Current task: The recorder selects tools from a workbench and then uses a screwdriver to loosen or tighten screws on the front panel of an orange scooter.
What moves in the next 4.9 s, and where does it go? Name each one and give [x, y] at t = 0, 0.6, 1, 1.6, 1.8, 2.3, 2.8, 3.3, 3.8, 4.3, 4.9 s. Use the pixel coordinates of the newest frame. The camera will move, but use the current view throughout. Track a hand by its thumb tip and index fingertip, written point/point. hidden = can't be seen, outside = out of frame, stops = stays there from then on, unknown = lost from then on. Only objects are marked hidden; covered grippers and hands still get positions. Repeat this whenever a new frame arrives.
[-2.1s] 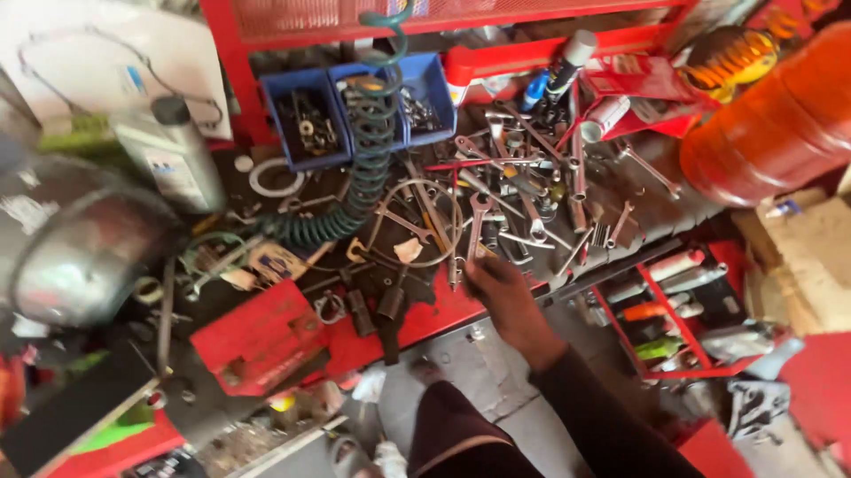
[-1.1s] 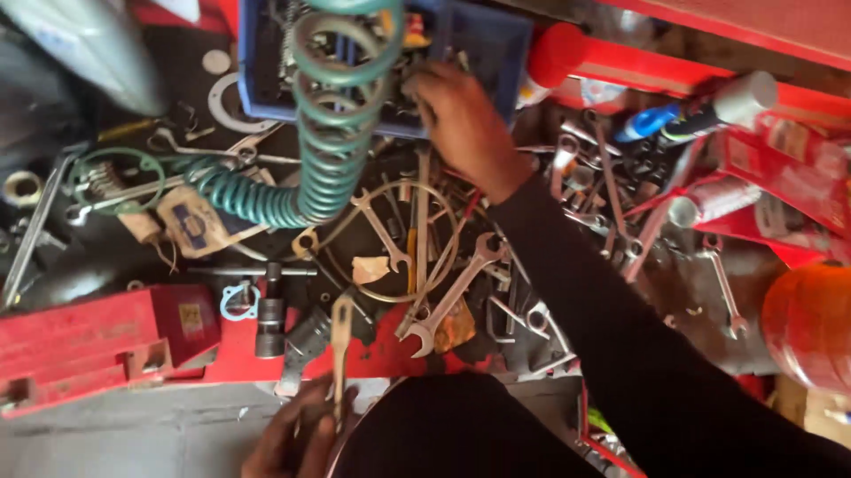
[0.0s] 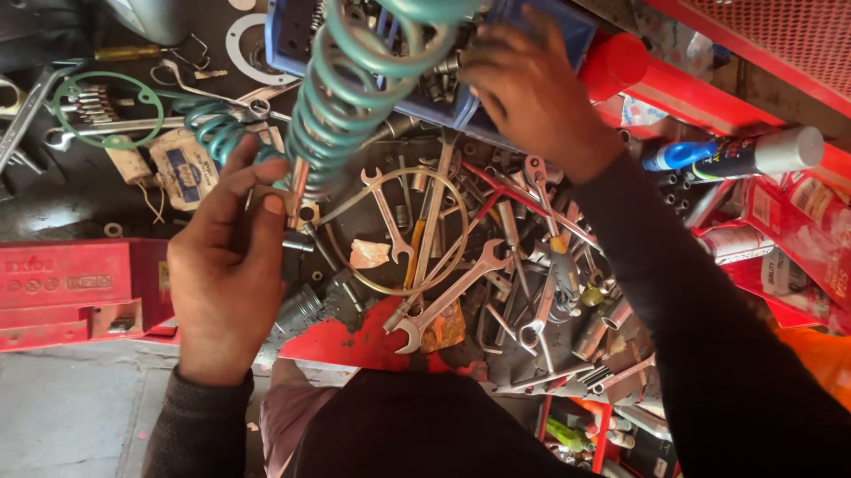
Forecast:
slotted metal bracket: [298, 193] [413, 289] [331, 330] [274, 373] [272, 382] [278, 379] [277, 376] [283, 378] [316, 379] [309, 375] [315, 365]
green coiled air hose: [326, 126] [379, 158] [299, 266] [290, 265] [310, 257] [286, 233] [327, 249] [374, 272] [377, 211] stops
white and blue grease pouch: [189, 166] [189, 166] [189, 166] [189, 166] [189, 166] [189, 166] [197, 164] [275, 204] [266, 193] stops
small metal bolt: hidden hidden [257, 339] [208, 348] [223, 352] [236, 363] [236, 357] [238, 366] [266, 370] [259, 369] [264, 360]
left hand: [272, 204]/[275, 168] [354, 307]/[371, 298] [268, 332]/[281, 330] [224, 348]/[182, 280] [232, 356]/[240, 316] [245, 366]/[258, 338] [244, 362]/[255, 335] [247, 371]/[256, 342] [267, 370]/[275, 348] [262, 364]/[268, 342] [270, 361]/[279, 335]
right hand: [471, 91]/[464, 82] [437, 187]/[428, 159] [362, 218]/[368, 216] [348, 288]/[284, 232] [316, 267]/[257, 229] [215, 230]/[170, 201] [222, 207]/[207, 160] [296, 227]/[281, 193] [308, 12]/outside [335, 59]/[319, 21] [338, 42]/[323, 25]

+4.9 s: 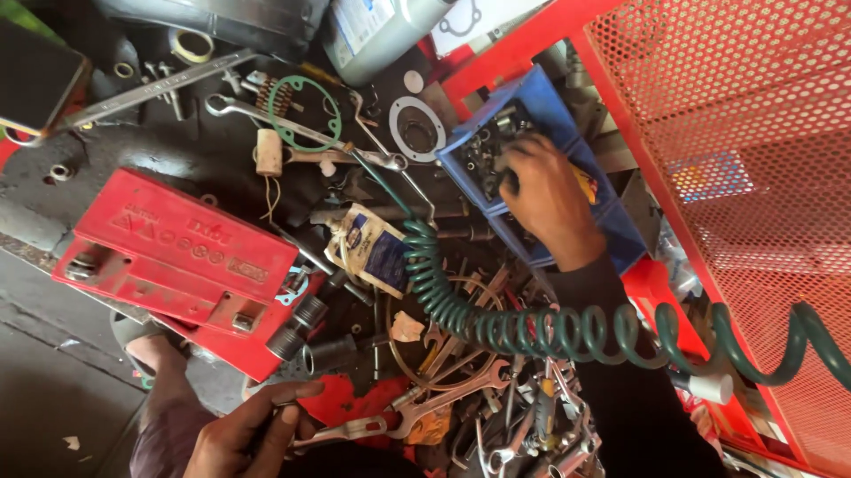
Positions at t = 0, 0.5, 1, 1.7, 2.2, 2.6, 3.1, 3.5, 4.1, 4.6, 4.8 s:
left hand: [295, 409]/[309, 383] [298, 412]/[314, 382] [292, 415]/[309, 388] [300, 416]/[318, 391] [293, 424]/[312, 400] [286, 424]/[304, 402] [296, 425]/[311, 402] [295, 425]/[305, 402] [292, 424]/[305, 402] [291, 428]/[307, 404] [287, 429]/[303, 405]
right hand: [504, 180]/[502, 165] [528, 139]/[532, 129] [537, 125]/[533, 110] [511, 166]/[501, 153] [526, 139]/[519, 125] [549, 127]/[539, 113] [544, 139]/[521, 135] [512, 170]/[501, 169] [553, 134]/[544, 129] [552, 116]/[538, 115] [556, 114]/[544, 110]

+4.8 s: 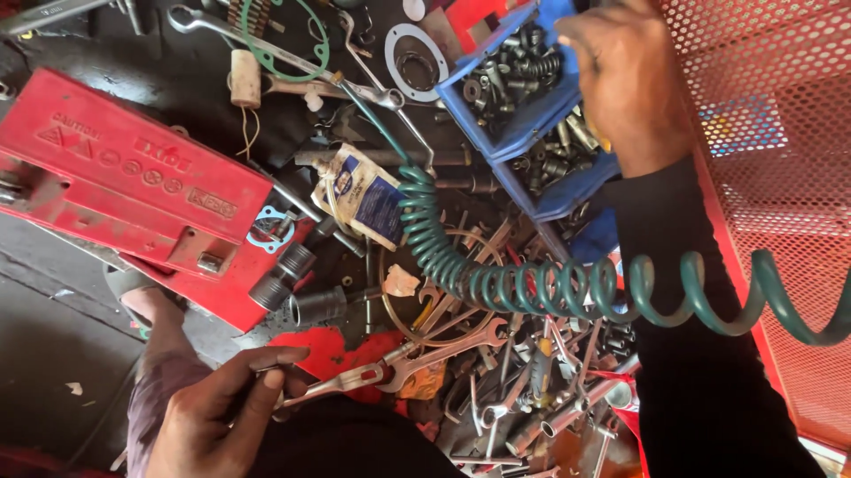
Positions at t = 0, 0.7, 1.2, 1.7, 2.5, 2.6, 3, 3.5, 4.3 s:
right hand: [580, 39]/[567, 34] [591, 54]/[578, 46] [563, 56]/[563, 47] [572, 49]/[567, 42] [535, 66]/[540, 61] [560, 50]/[563, 50] [524, 58]/[532, 58] [539, 76]/[544, 75] [573, 57]/[577, 50]

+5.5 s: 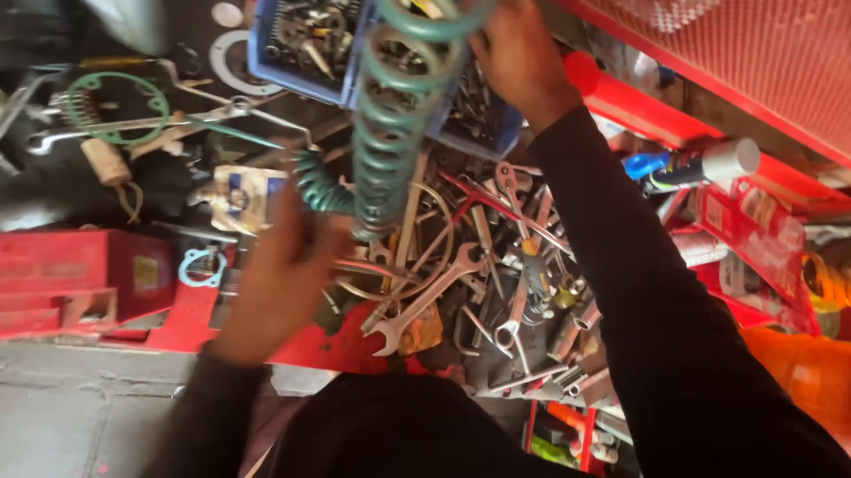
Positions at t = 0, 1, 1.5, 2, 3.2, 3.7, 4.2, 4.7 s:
slotted metal bracket: [359, 267] [262, 261] [283, 349] [339, 370] [302, 359] [274, 366] [257, 381] [267, 367]
green coiled air hose: [383, 173] [169, 167] [370, 146] stops
left hand: [341, 233]/[294, 157] [227, 209]/[128, 99] [246, 314]/[241, 259] [333, 369]/[347, 335] [257, 393]/[267, 364] [216, 402]/[229, 377] [196, 423]/[212, 392] [209, 409]/[220, 382]
right hand: [460, 41]/[454, 27] [442, 47]/[443, 47] [429, 65]/[431, 66] [446, 50]/[463, 43] [433, 177]/[438, 153] [465, 130]/[467, 122] [458, 150]/[465, 126] [430, 188]/[437, 162]

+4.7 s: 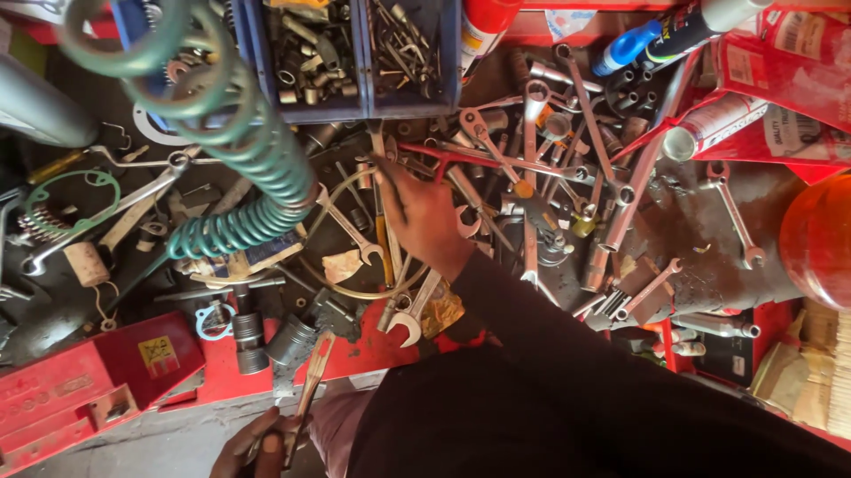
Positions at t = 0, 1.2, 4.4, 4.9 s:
slotted metal bracket: [310, 386] [286, 378] hidden [260, 407]
small yellow packet: [298, 4] [309, 52] [314, 46] [314, 46]
left hand: [271, 438]/[272, 412] [246, 442]/[252, 413] unknown
right hand: [379, 181]/[374, 153] [321, 131]/[323, 80] [418, 50]/[421, 46] [423, 23]/[425, 13]

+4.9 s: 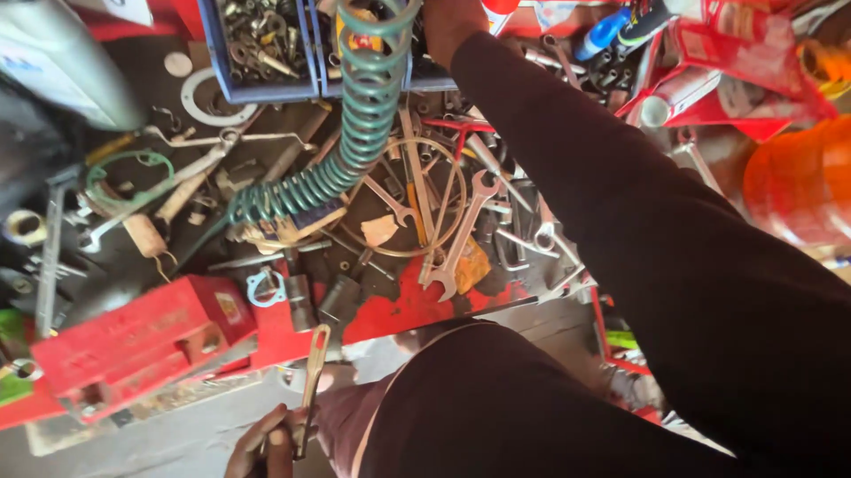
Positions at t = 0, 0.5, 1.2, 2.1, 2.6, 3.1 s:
slotted metal bracket: [311, 382] [326, 388] [363, 343] [335, 409] [314, 420] [311, 417]
left hand: [278, 435]/[279, 410] [297, 441]/[294, 420] [325, 380]/[328, 362] [314, 468]/[310, 444] [295, 476]/[289, 457] [292, 474]/[286, 453]

